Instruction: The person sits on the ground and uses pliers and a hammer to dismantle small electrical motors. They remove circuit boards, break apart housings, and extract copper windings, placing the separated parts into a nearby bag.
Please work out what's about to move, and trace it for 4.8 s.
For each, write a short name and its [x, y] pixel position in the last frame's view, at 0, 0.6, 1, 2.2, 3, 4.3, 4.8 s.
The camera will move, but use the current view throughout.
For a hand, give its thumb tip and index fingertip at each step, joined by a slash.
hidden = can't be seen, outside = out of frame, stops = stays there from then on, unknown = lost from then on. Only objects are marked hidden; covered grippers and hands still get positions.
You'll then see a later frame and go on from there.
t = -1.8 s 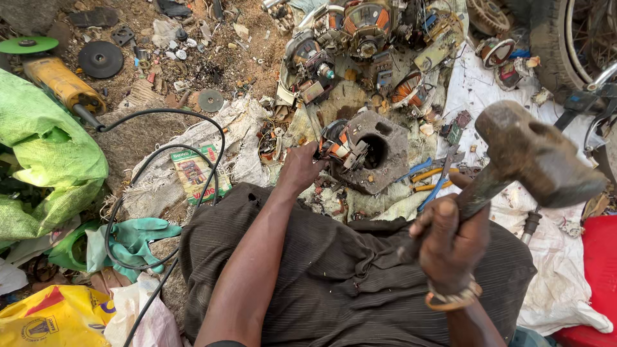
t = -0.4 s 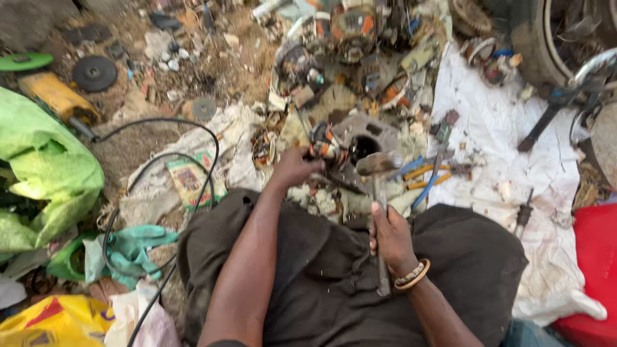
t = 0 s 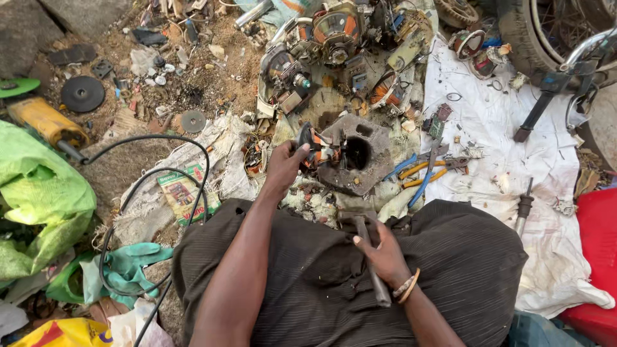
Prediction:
metal-handled hammer: [368, 253] [369, 271] stops
black motor housing with copper windings: [316, 148] [328, 192] [323, 190] hidden [303, 193] [303, 193] [310, 185]
black plastic ring: hidden [348, 194] [346, 195] [388, 205] [389, 210] hidden hidden
left hand: [308, 147]/[308, 153] [304, 164]/[315, 180] [303, 162]/[312, 176] [327, 172]/[312, 145] [315, 204]/[309, 210] [297, 162]/[278, 141] [319, 209]/[307, 181]
right hand: [353, 236]/[371, 212] [344, 213]/[351, 185] [350, 221]/[359, 186] [400, 208]/[392, 188] [396, 200]/[393, 195] [411, 80]/[429, 75] [346, 257]/[339, 242]

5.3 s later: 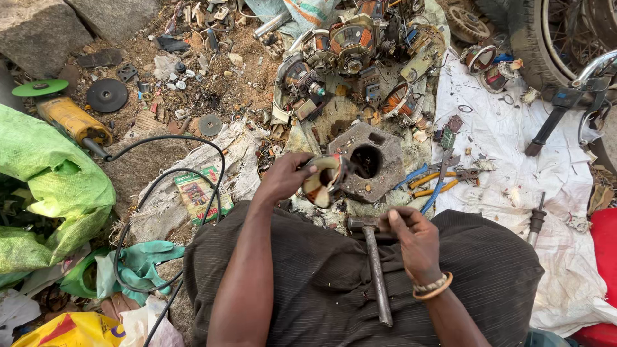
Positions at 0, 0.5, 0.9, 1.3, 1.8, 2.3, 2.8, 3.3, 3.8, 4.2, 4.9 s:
metal-handled hammer: [376, 265] [376, 265] [376, 265] [376, 265] [370, 266] [380, 260] [361, 182] [375, 203] [361, 259] [374, 245] [374, 245]
black motor housing with copper windings: [321, 177] [339, 185] [345, 183] [347, 181] [328, 186] [331, 187] [333, 187] [331, 193] [317, 173] stops
small black plastic fragment: hidden hidden hidden hidden hidden hidden hidden hidden [490, 131] [490, 131] [481, 151]
left hand: [314, 171]/[318, 165] [319, 155]/[338, 153] [356, 194]/[338, 160] [357, 197]/[345, 159] [325, 168]/[313, 171] [327, 169]/[305, 170] [331, 165]/[322, 171] [330, 169]/[311, 169] [311, 155]/[308, 146] [314, 167]/[306, 158] [322, 168]/[312, 157]
right hand: [390, 217]/[387, 209] [363, 193]/[368, 172] [370, 189]/[369, 180] [373, 188]/[371, 178] [366, 281]/[378, 256] [369, 249]/[373, 245] [357, 194]/[374, 170] [371, 216]/[385, 191] [352, 261]/[356, 242] [488, 157]/[503, 136] [479, 163]/[478, 157]

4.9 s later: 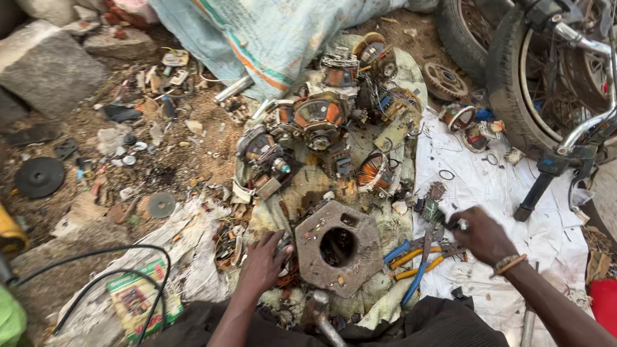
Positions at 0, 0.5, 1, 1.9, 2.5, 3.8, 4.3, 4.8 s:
black motor housing with copper windings: [284, 258] [283, 259] [332, 287] [334, 283] [291, 249] [272, 275] stops
left hand: [290, 246]/[281, 230] [292, 253]/[280, 228] [316, 282]/[331, 259] [327, 287]/[335, 259] [289, 240]/[289, 240] [337, 321]/[340, 262] [346, 315]/[335, 254] [353, 308]/[337, 262]
right hand: [453, 236]/[452, 227] [387, 205]/[404, 160] [358, 319]/[358, 273] [328, 295]/[352, 261] [347, 295]/[344, 268] [344, 293]/[336, 266] [344, 292]/[356, 271] [349, 278]/[348, 281]

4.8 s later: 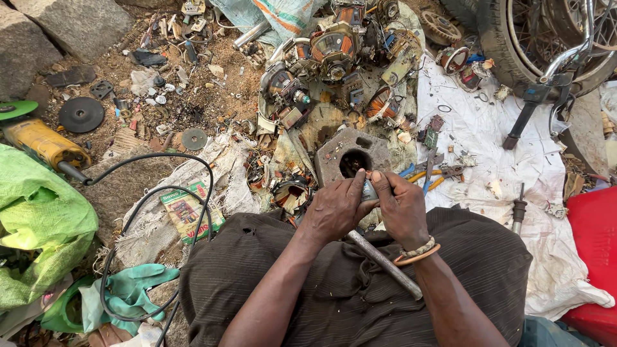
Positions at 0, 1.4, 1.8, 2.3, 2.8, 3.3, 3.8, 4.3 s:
yellow-handled pliers: [434, 177] [434, 177] [434, 177] [440, 187] [419, 184] [432, 187] [459, 167] [430, 208]
curved copper coil half: [367, 188] [351, 184] [310, 168] [276, 145] [255, 147] [277, 145] [286, 137] [310, 161]
left hand: [377, 204]/[359, 169] [356, 193]/[345, 170] [314, 170]/[313, 155] [271, 136]/[260, 121] [234, 138]/[256, 130] [284, 143]/[269, 127] [298, 149]/[277, 125] [304, 163]/[299, 145]
right hand: [374, 175]/[370, 183] [365, 180]/[361, 175] [462, 158]/[461, 158] [457, 197]/[465, 193] [426, 187]/[445, 174] [438, 194]/[444, 199] [468, 174]/[476, 170] [417, 222]/[415, 182]

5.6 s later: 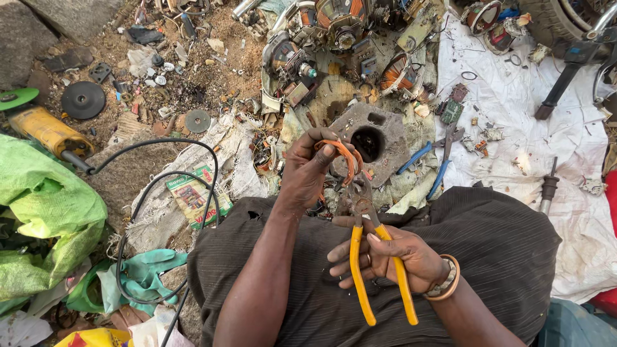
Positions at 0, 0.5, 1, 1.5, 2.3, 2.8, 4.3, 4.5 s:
yellow-handled pliers: [374, 246] [364, 250] [374, 205] [366, 232] [394, 240] [386, 252] [456, 153] [466, 157]
curved copper coil half: [337, 157] [338, 167] [352, 153] [356, 153] [371, 161] [322, 208] hidden hidden
curved dark gray core piece: hidden hidden [351, 152] [359, 151] [400, 164] [363, 181] hidden hidden
left hand: [330, 151]/[333, 140] [324, 158]/[328, 151] [354, 168]/[345, 132] [364, 186]/[354, 137] [360, 170]/[348, 130] [353, 183]/[355, 166] unknown
right hand: [373, 233]/[336, 220] [362, 234]/[336, 221] [360, 205]/[360, 202] [362, 216]/[351, 220] [410, 213]/[382, 220] [386, 224]/[361, 233] [472, 128]/[453, 134] [472, 136]/[462, 141]

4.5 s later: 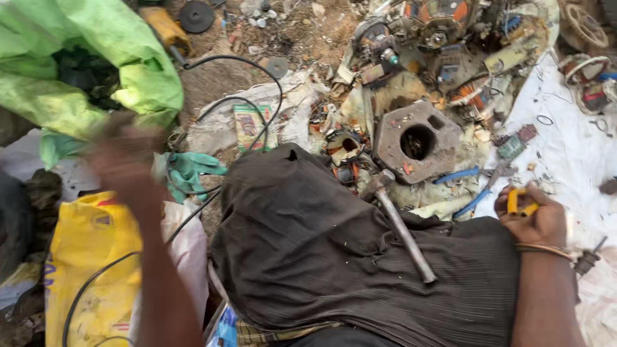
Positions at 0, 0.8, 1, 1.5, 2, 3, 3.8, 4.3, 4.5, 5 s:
yellow-handled pliers: [521, 200] [490, 210] [436, 228] [428, 229] [423, 224] [419, 209] [432, 199] [420, 192] [427, 191] [450, 183]
curved copper coil half: [347, 173] [376, 156] [377, 145] [392, 152] [406, 157] [402, 166] [371, 168] [354, 195] [264, 152] [75, 228]
curved dark gray core piece: hidden hidden hidden hidden hidden hidden [401, 155] [388, 160] [245, 91] hidden
left hand: [191, 124]/[179, 96] [367, 158]/[364, 153] [372, 157]/[369, 149] [385, 170]/[392, 165] [402, 185]/[414, 160] [398, 181]/[401, 145] [383, 170]/[380, 159] [380, 157]/[370, 157] [231, 120]/[234, 114] [111, 205]/[128, 201]
right hand: [536, 182]/[523, 184] [479, 199]/[477, 186] [432, 217]/[416, 201] [421, 222]/[405, 199] [401, 222]/[409, 192] [412, 217]/[425, 182] [427, 203]/[438, 180] [415, 197]/[420, 176] [419, 193]/[422, 178] [441, 181]/[448, 174]

